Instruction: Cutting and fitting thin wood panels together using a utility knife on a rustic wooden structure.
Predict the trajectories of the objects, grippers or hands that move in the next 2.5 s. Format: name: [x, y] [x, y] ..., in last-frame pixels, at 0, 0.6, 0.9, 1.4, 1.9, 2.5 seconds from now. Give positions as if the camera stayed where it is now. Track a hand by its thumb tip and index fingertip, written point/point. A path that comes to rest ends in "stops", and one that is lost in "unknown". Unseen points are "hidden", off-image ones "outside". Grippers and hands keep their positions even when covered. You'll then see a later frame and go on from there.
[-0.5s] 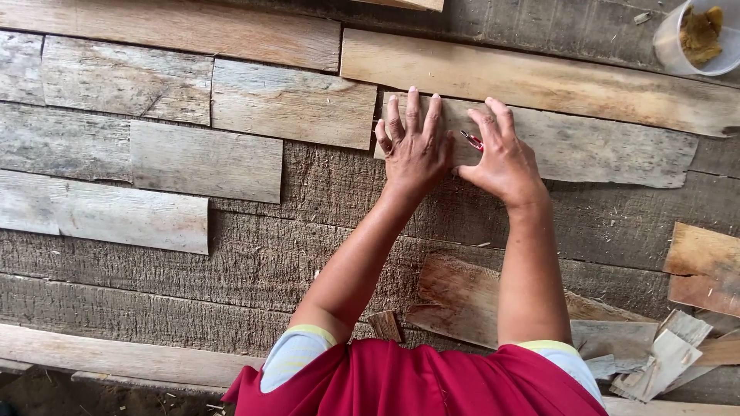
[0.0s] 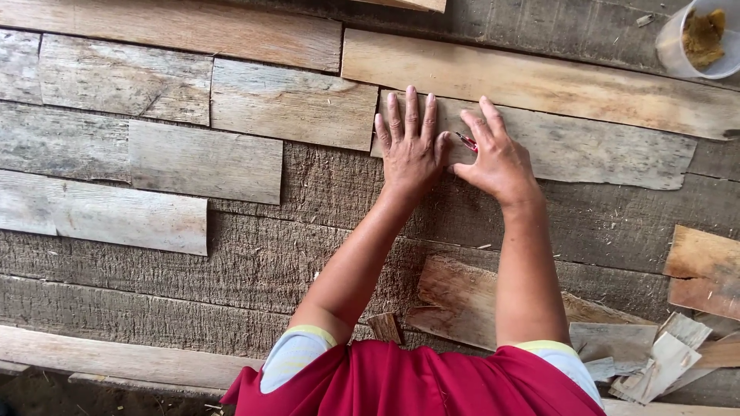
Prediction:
red utility knife: [471, 143] [467, 145] [513, 149] [522, 175] [536, 176] [530, 171]
left hand: [446, 132]/[432, 96] [451, 137]/[443, 100] [450, 139]/[452, 101] [459, 145]/[459, 108] [485, 156]/[495, 121] [507, 170]/[511, 130]
right hand: [459, 166]/[464, 114] [461, 163]/[463, 113] [503, 164]/[515, 136] [521, 156]/[527, 146] [532, 151]/[541, 142] [540, 148]/[545, 149]

